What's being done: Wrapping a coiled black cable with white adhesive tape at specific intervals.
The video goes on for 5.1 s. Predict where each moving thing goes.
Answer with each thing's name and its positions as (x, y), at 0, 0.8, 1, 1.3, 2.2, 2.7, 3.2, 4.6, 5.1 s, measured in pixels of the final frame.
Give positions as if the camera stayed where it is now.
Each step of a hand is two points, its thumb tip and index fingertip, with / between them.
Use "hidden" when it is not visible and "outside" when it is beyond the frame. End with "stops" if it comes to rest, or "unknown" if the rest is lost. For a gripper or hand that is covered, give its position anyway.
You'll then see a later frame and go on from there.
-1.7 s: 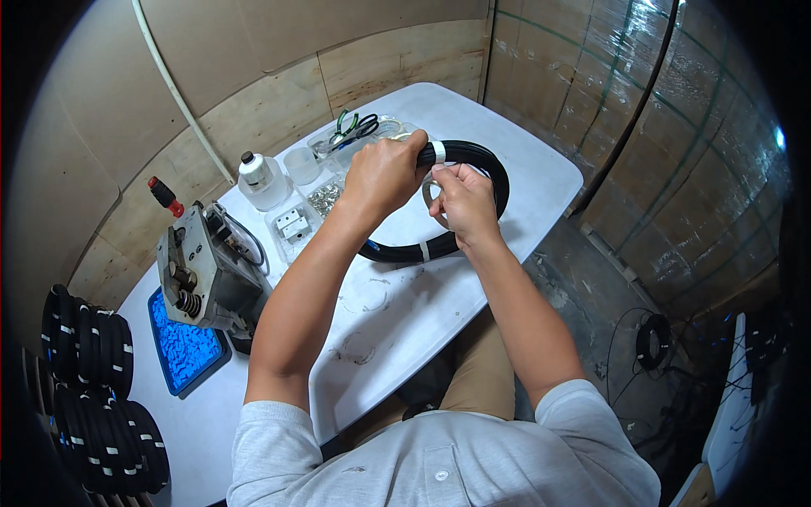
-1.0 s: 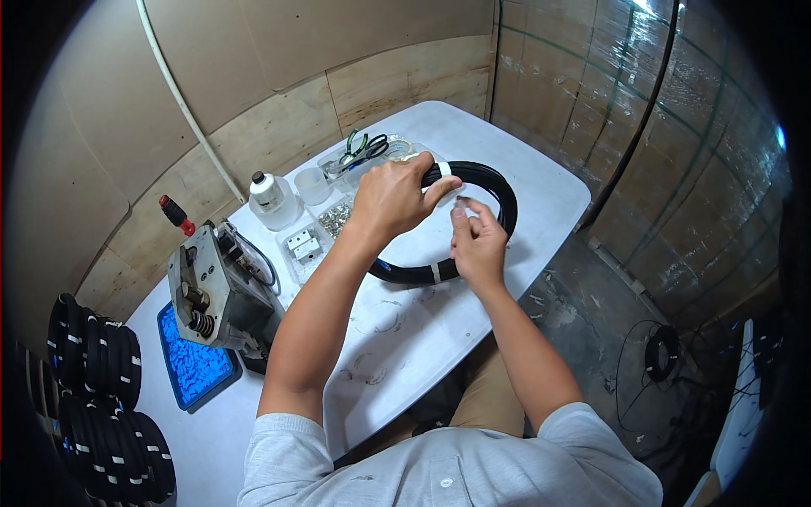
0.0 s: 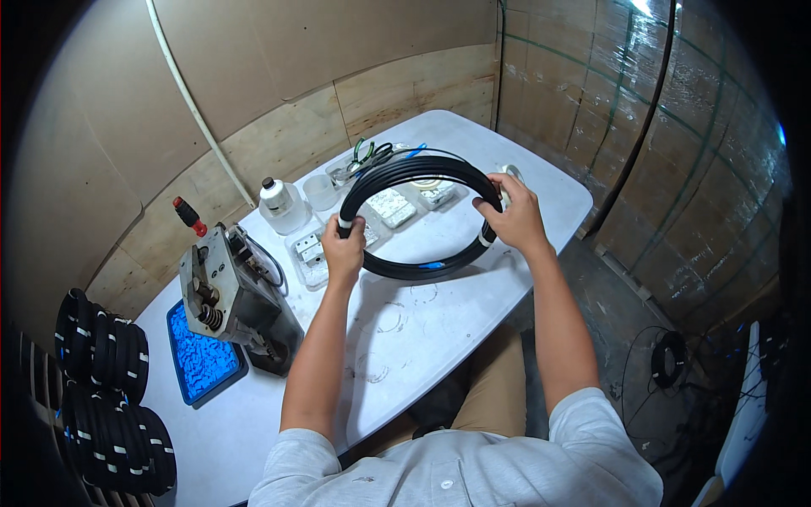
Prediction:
coiled black cable: (419, 218) (417, 229) (420, 230) (420, 230) (418, 230) (424, 227) (424, 234) stops
white adhesive tape roll: (509, 183) (487, 159) (476, 159) (465, 152) (477, 164) (459, 170) (459, 170) hidden hidden
left hand: (364, 216)/(358, 221) (396, 211)/(386, 192) (394, 204)/(384, 178) (398, 201)/(383, 183) (379, 205)/(375, 194) (405, 217)/(388, 205) (416, 215)/(402, 204) (407, 203)/(394, 192) (409, 202)/(391, 190)
right hand: (477, 205)/(487, 180) (453, 203)/(447, 163) (447, 207)/(435, 165) (446, 211)/(430, 175) (453, 199)/(452, 184) (456, 202)/(458, 189) (451, 210)/(438, 170) (436, 209)/(436, 196) (430, 206)/(438, 182)

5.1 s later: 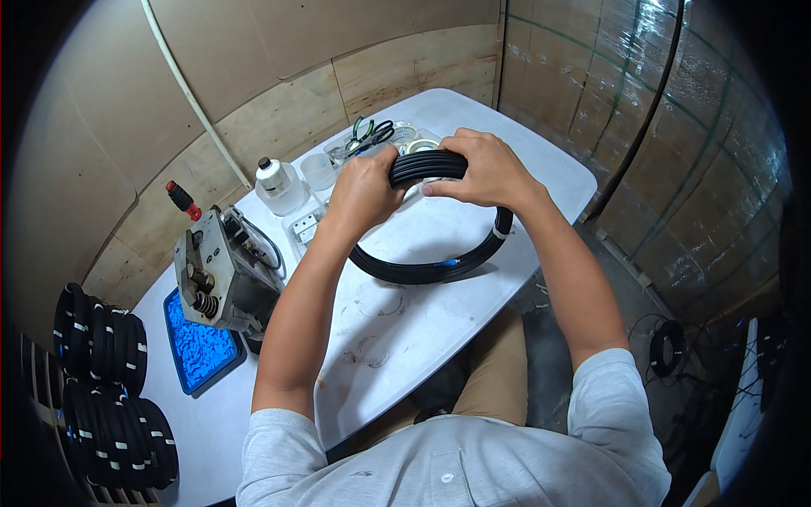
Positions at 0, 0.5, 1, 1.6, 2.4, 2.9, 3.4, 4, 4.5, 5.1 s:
white adhesive tape roll: hidden hidden hidden hidden hidden hidden hidden (501, 150) (455, 119) (435, 119)
left hand: (413, 181)/(395, 168) (400, 181)/(395, 171) (414, 170)/(407, 160) (420, 186)/(404, 171) (394, 184)/(381, 184) (426, 182)/(414, 160) (418, 177)/(405, 167) (420, 183)/(399, 173) (425, 151)/(412, 144) (418, 150)/(415, 153)
right hand: (435, 185)/(444, 160) (445, 185)/(441, 164) (445, 171)/(437, 153) (450, 177)/(447, 166) (452, 177)/(450, 171) (444, 183)/(444, 174) (476, 192)/(479, 183) (486, 160)/(486, 136) (463, 147)/(441, 110) (451, 145)/(419, 133)

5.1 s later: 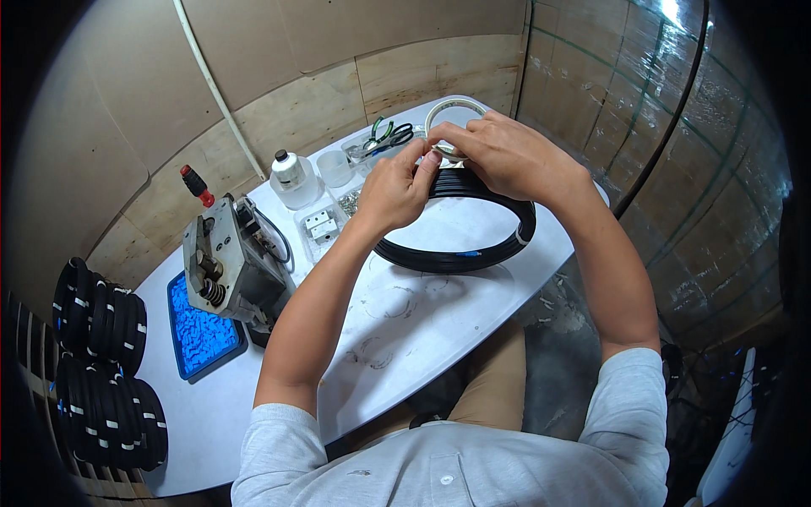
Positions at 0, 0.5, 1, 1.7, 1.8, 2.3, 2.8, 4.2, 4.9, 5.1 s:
coiled black cable: (451, 221) (455, 221) (447, 216) (458, 216) (457, 215) (458, 214) (460, 214) (462, 218) stops
white adhesive tape roll: (456, 127) (458, 122) (515, 124) (485, 172) (485, 171) (489, 179) (481, 231) (468, 224) (476, 203) (480, 166)
left hand: (437, 156)/(433, 159) (432, 165)/(425, 172) (449, 180)/(426, 175) (451, 180)/(447, 144) (456, 183)/(453, 139) (458, 181)/(455, 149) (464, 185)/(458, 154) (458, 190)/(450, 171) (462, 195)/(454, 176) (462, 193)/(445, 177)
right hand: (470, 154)/(439, 140) (465, 159)/(457, 143) (516, 102)/(514, 91) (473, 146)/(483, 146) (474, 146)/(485, 146) (473, 147)/(476, 144) (474, 202)/(477, 202) (516, 148)/(516, 151) (465, 166)/(450, 164) (483, 158)/(467, 148)

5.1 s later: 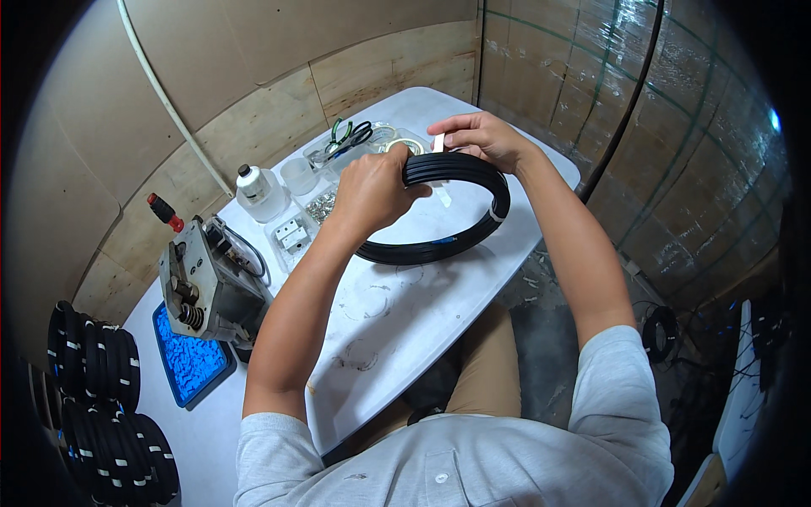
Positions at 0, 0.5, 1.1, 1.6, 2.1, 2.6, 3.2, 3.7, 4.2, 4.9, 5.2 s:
white adhesive tape roll: (440, 155) (452, 198) (446, 103) (464, 129) (462, 158) (466, 245) (498, 145) (462, 196) (457, 237) (441, 232) (436, 233)
left hand: (424, 183)/(404, 170) (417, 184)/(410, 176) (415, 181)/(405, 166) (415, 177)/(404, 170) (405, 177)/(398, 169) (408, 178)/(397, 170) (405, 176)/(401, 153) (403, 177)/(397, 127) (406, 181)/(416, 153) (411, 184)/(402, 170) (411, 180)/(409, 165)
right hand: (442, 146)/(425, 138) (436, 188)/(427, 185) (455, 117)/(441, 74) (479, 78)/(443, 83) (473, 200)/(464, 107) (474, 181)/(452, 163) (486, 106)/(497, 110) (456, 166)/(468, 170) (451, 228)/(464, 230) (443, 204)/(420, 177) (442, 202)/(423, 177)

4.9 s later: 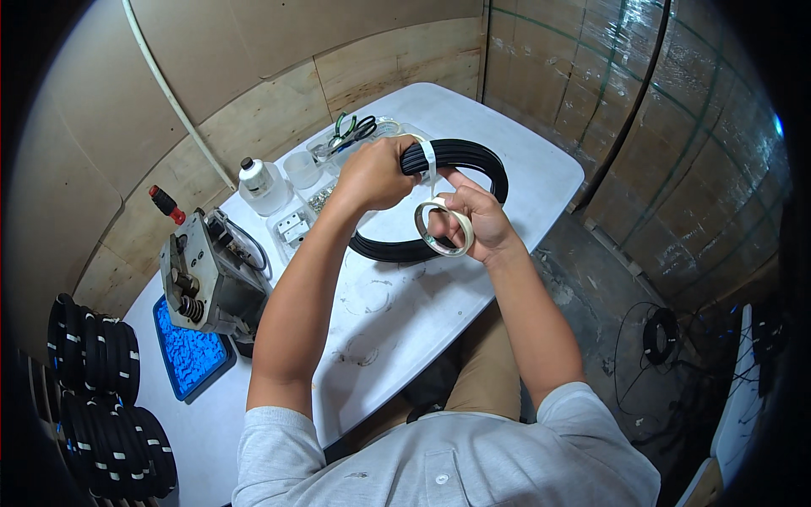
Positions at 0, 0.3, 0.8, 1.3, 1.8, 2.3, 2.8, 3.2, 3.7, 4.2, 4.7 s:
white adhesive tape roll: (444, 227) (439, 228) (443, 224) (435, 203) (438, 198) (436, 215) (427, 153) (429, 121) (446, 203) (441, 213) (450, 220)
left hand: (414, 179)/(405, 164) (414, 175)/(412, 159) (417, 176)/(412, 163) (412, 178)/(406, 166) (422, 183)/(403, 172) (430, 185)/(409, 170) (428, 189)/(415, 170) (433, 182)/(415, 168) stops
right hand: (446, 199)/(423, 171) (445, 197)/(427, 172) (434, 190)/(433, 200) (426, 181)/(422, 180) (423, 185)/(420, 174) (462, 131)/(466, 140) (419, 151)/(407, 155) (431, 133)/(424, 109) (443, 275)/(451, 244) (443, 184)/(441, 190) (447, 167)/(437, 180)

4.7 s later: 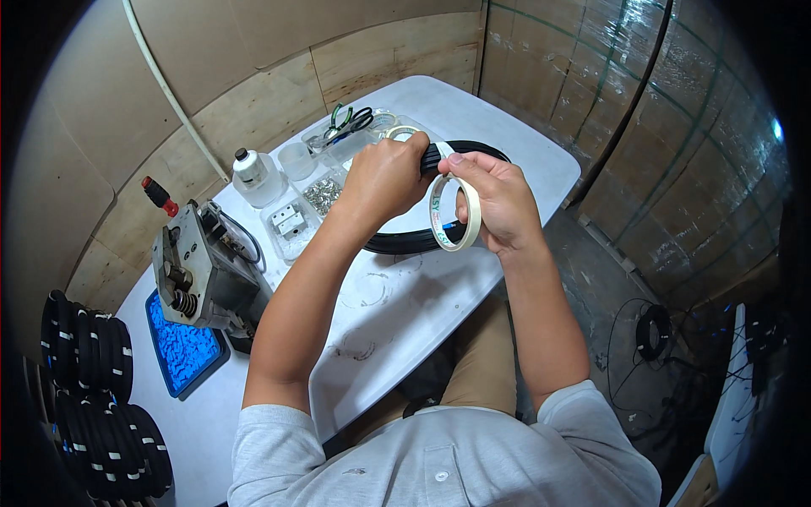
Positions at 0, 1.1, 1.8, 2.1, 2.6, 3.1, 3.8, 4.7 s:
coiled black cable: (435, 198) (428, 193) (425, 190) (422, 190) (423, 193) (419, 194) (423, 190) (394, 168)
white adhesive tape roll: (454, 212) (469, 204) (495, 110) (486, 111) (478, 117) (468, 119) (476, 117) hidden
left hand: (431, 169)/(415, 158) (446, 166)/(421, 146) (438, 172)/(406, 150) (430, 160)/(399, 150) (425, 165)/(405, 151) (422, 168)/(402, 156) (394, 179)/(372, 163) (340, 186)/(330, 184)
right hand: (451, 158)/(440, 171) (451, 197)/(451, 196) (456, 166)/(454, 126) (456, 162)/(447, 133) (455, 156)/(454, 142) (448, 160)/(445, 142) (458, 157)/(458, 142) (451, 147)/(457, 142)

